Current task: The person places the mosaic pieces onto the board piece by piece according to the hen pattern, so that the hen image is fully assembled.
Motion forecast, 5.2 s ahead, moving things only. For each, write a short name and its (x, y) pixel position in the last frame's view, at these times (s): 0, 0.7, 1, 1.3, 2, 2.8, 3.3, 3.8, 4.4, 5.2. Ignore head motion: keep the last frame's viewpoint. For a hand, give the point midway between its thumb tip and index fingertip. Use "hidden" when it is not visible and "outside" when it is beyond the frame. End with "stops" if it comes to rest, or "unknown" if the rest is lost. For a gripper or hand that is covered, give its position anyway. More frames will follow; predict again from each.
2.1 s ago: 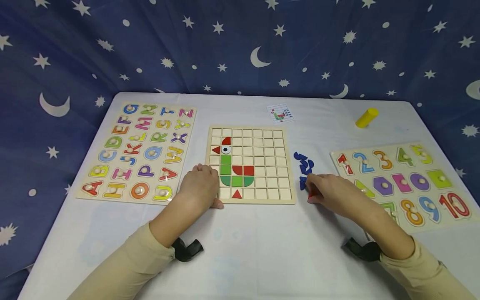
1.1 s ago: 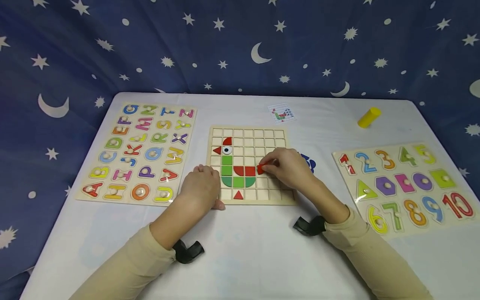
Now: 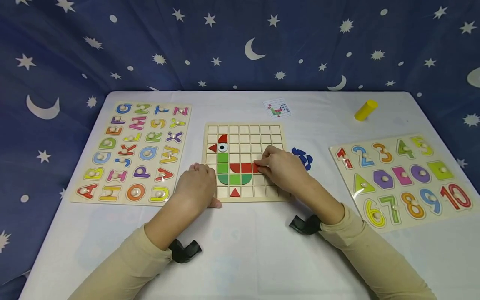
blue half-circle mosaic piece: (296, 152) (296, 152) (296, 152) (296, 152) (294, 149) (271, 145) (258, 152) (257, 161) stops
right hand: (256, 166) (255, 166) (269, 156) (299, 147) (293, 151) (269, 146) (258, 152) (255, 158) stops

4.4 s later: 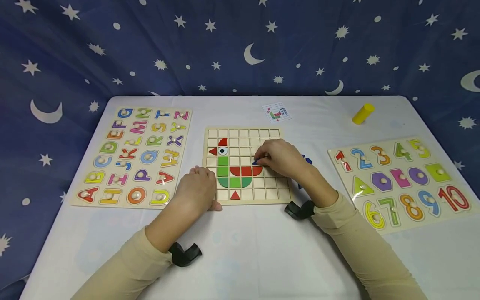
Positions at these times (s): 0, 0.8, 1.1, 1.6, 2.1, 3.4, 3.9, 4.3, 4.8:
blue half-circle mosaic piece: hidden hidden hidden (299, 156) (298, 154) (298, 145) (297, 144) (274, 148) (269, 152)
right hand: (255, 161) (256, 162) (261, 154) (298, 155) (297, 156) (296, 147) (295, 146) (275, 144) (271, 148)

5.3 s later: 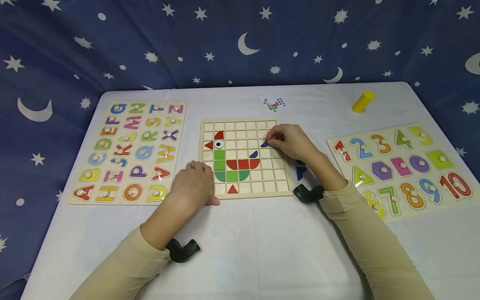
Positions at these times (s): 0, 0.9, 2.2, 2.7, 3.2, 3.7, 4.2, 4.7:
blue half-circle mosaic piece: hidden (299, 151) (290, 139) (272, 142) stops
right hand: (267, 142) (299, 149) (290, 140) (273, 140) (274, 142) (274, 144) (280, 141) (305, 152)

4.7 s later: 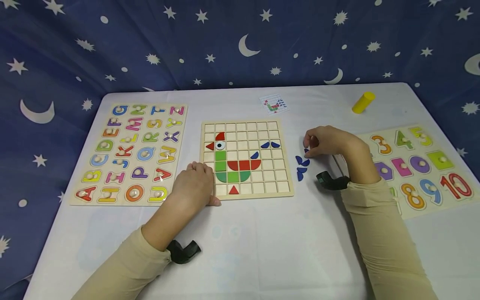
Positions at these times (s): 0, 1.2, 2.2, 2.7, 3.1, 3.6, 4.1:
blue half-circle mosaic piece: (307, 150) (269, 152) stops
right hand: (305, 152) (270, 147) (268, 153) (266, 155) (281, 149) (296, 159) (297, 158)

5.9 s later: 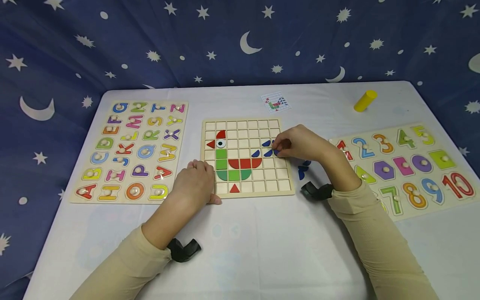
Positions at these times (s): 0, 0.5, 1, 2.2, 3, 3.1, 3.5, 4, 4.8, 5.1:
blue half-circle mosaic piece: hidden (303, 168) (300, 153) (299, 152) (278, 156) (273, 160) (269, 164) stops
blue half-circle mosaic piece: hidden (306, 163) (296, 159) stops
right hand: (275, 154) (301, 157) (297, 156) (300, 153) (279, 157) (274, 161) (269, 165) unknown

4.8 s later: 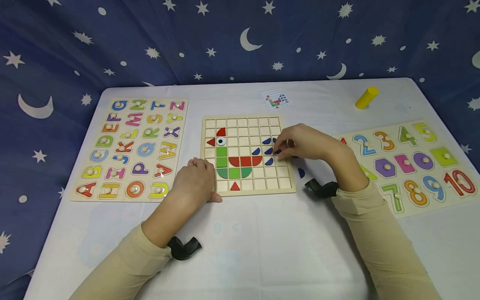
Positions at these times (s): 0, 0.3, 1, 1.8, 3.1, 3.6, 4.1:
blue half-circle mosaic piece: (294, 155) (294, 155) (293, 154) (283, 159) (280, 161) stops
blue half-circle mosaic piece: (301, 172) (301, 172) (301, 172) (301, 172) (301, 172) (301, 172) (295, 154)
right hand: (277, 156) (294, 154) (294, 158) (285, 162) (285, 161) (297, 166) (297, 159)

